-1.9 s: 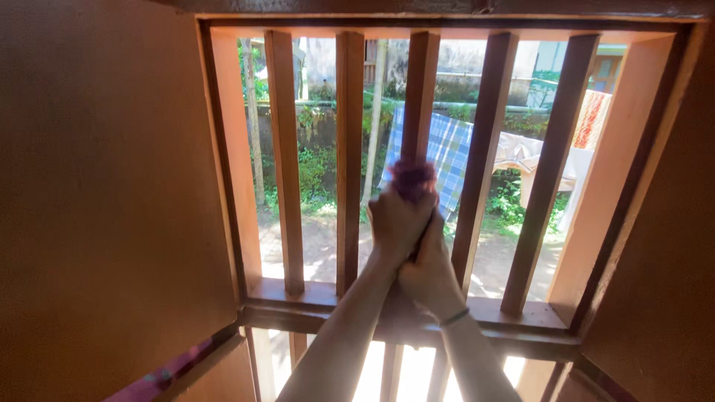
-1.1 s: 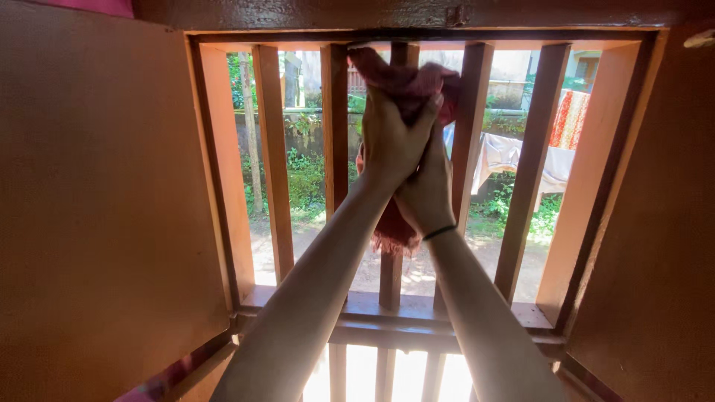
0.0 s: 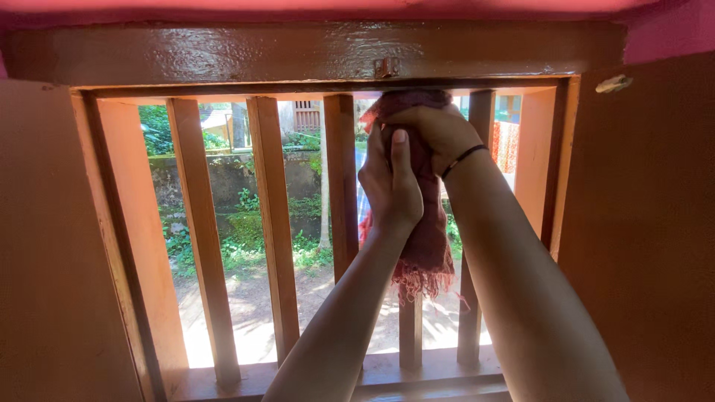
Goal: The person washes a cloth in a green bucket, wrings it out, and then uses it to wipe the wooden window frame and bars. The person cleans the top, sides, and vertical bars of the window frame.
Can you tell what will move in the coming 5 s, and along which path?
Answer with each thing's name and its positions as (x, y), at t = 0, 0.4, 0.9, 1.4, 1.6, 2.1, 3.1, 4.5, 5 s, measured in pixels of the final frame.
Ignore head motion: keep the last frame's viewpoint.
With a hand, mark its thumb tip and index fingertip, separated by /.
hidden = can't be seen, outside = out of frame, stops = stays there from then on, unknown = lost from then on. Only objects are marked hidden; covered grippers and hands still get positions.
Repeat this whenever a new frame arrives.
maroon cloth: (425, 207) (418, 214) (412, 246) (409, 312) (417, 240) (418, 280) (402, 238) (406, 269) (490, 304)
left hand: (401, 137)/(385, 116) (387, 176)/(371, 165) (371, 199)/(368, 214) (375, 261)/(373, 276) (374, 268)/(370, 284) (374, 274)/(372, 293) (366, 274)/(361, 281) (369, 272)/(366, 280) (438, 280)/(413, 243)
right hand: (394, 112)/(392, 104) (390, 119)/(388, 107) (394, 182)/(397, 167) (384, 271)/(403, 253) (389, 173)/(395, 167) (401, 206)/(401, 202) (385, 164)/(389, 165) (388, 197)/(392, 198) (485, 274)/(494, 273)

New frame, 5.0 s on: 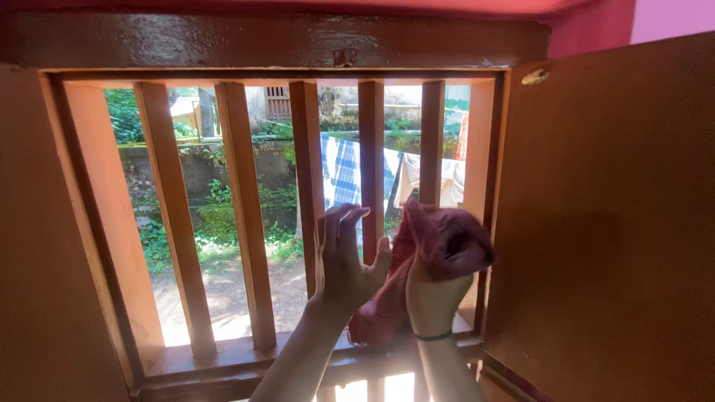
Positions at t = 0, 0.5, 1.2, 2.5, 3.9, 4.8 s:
maroon cloth: (419, 251) (409, 173) (420, 180) (427, 188) (414, 266) (437, 216)
left hand: (377, 236)/(352, 202) (382, 160)/(362, 147) (385, 175)/(366, 166) (391, 252)/(382, 254) (385, 248)/(376, 256) (414, 273)/(367, 231)
right hand: (414, 225)/(423, 225) (395, 93)/(423, 95) (416, 107)/(420, 117) (422, 112)/(421, 116) (405, 214)/(414, 207) (436, 217)/(458, 197)

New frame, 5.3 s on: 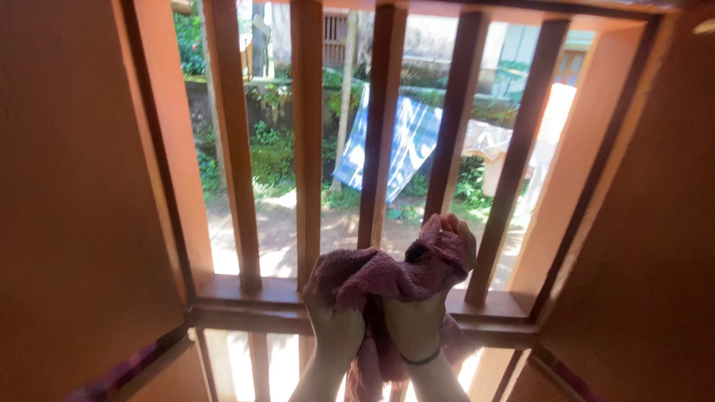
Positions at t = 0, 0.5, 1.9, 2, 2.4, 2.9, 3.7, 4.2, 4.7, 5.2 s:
maroon cloth: (391, 279) (300, 313) (288, 265) (285, 267) (280, 277) (275, 278) (234, 305) (239, 291) (247, 284) (296, 274)
left hand: (357, 272)/(362, 257) (265, 310)/(256, 301) (243, 318)/(243, 277) (241, 318)/(244, 276) (240, 337)/(239, 286) (236, 330)/(233, 284) (247, 256)/(247, 263) (255, 275)/(235, 271) (249, 273)/(245, 283) (319, 278)/(303, 271)
right hand: (377, 267)/(425, 237) (301, 318)/(320, 316) (255, 306)/(261, 307) (257, 304)/(263, 306) (254, 313)/(267, 305) (254, 319)/(265, 308) (247, 318)/(250, 276) (236, 341)/(257, 285) (252, 326)/(254, 277) (304, 317)/(333, 261)

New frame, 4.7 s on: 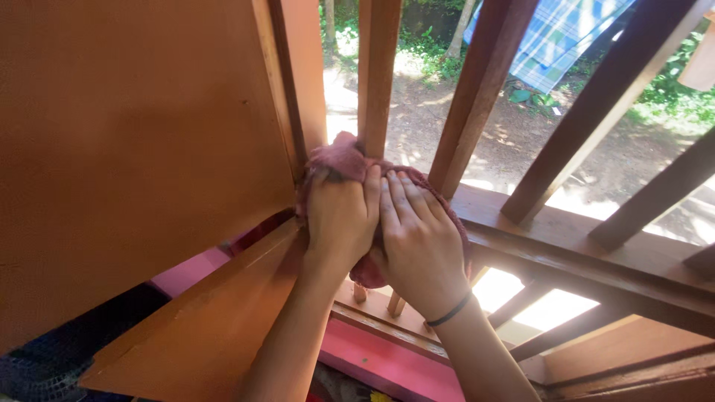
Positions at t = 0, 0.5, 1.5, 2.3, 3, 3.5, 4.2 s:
maroon cloth: (374, 184) (439, 185) (434, 206) (554, 220) (558, 218) (552, 227) (553, 242)
left hand: (379, 171)/(368, 180) (475, 199)/(444, 182) (484, 214)/(423, 201) (636, 266)/(544, 208) (607, 251)/(524, 235) (600, 265)/(528, 229) (595, 294)/(544, 247)
right hand: (377, 235)/(387, 178) (439, 239)/(497, 178) (425, 221)/(460, 175) (549, 210)/(603, 167) (543, 250)/(567, 221) (525, 256)/(570, 211) (534, 274)/(564, 232)

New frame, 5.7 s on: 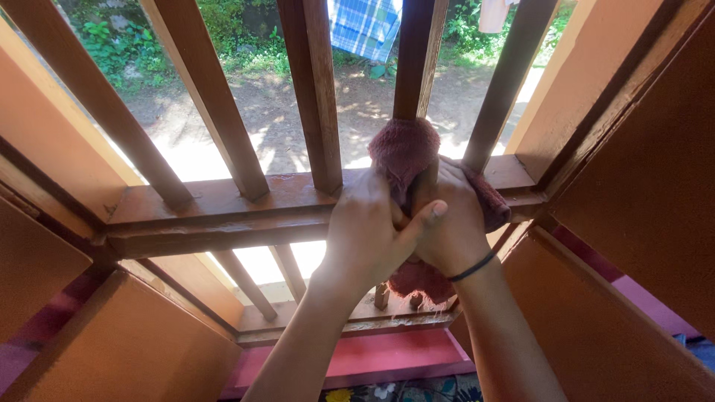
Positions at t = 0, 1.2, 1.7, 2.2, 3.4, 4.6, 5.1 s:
maroon cloth: (410, 173) (486, 165) (500, 154) (497, 164) (500, 162) (320, 251) (474, 220)
left hand: (444, 211)/(390, 204) (548, 199)/(465, 143) (541, 198)/(480, 163) (541, 195)/(475, 168) (546, 233)/(489, 177) (375, 297)/(327, 243) (520, 287)/(453, 229)
right hand: (385, 203)/(408, 180) (493, 189)/(465, 184) (483, 173)/(498, 168) (481, 178)/(498, 172) (495, 176)/(498, 158) (321, 293)/(330, 215) (492, 244)/(483, 215)

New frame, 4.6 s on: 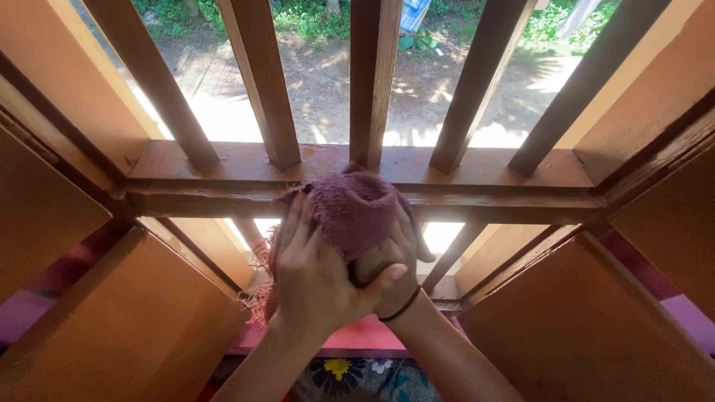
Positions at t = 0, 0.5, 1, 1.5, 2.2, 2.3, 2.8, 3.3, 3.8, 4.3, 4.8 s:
maroon cloth: (352, 218) (518, 206) (469, 209) (266, 197) (244, 195) (311, 191) (490, 196) (407, 208) (414, 207) (438, 196) (532, 194)
left hand: (405, 273)/(359, 211) (561, 284)/(494, 213) (503, 278)/(456, 221) (296, 263)/(264, 199) (332, 246)/(255, 188) (399, 256)/(315, 188) (540, 276)/(478, 207) (431, 255)/(398, 194) (441, 261)/(404, 192) (472, 271)/(427, 192) (545, 271)/(500, 191)
right hand: (351, 261)/(366, 181) (533, 235)/(526, 203) (436, 216)/(446, 192) (251, 216)/(254, 178) (269, 233)/(257, 210) (327, 229)/(316, 204) (466, 233)/(471, 202) (376, 236)/(383, 198) (377, 228)/(387, 196) (410, 223)/(414, 192) (502, 206)/(503, 169)

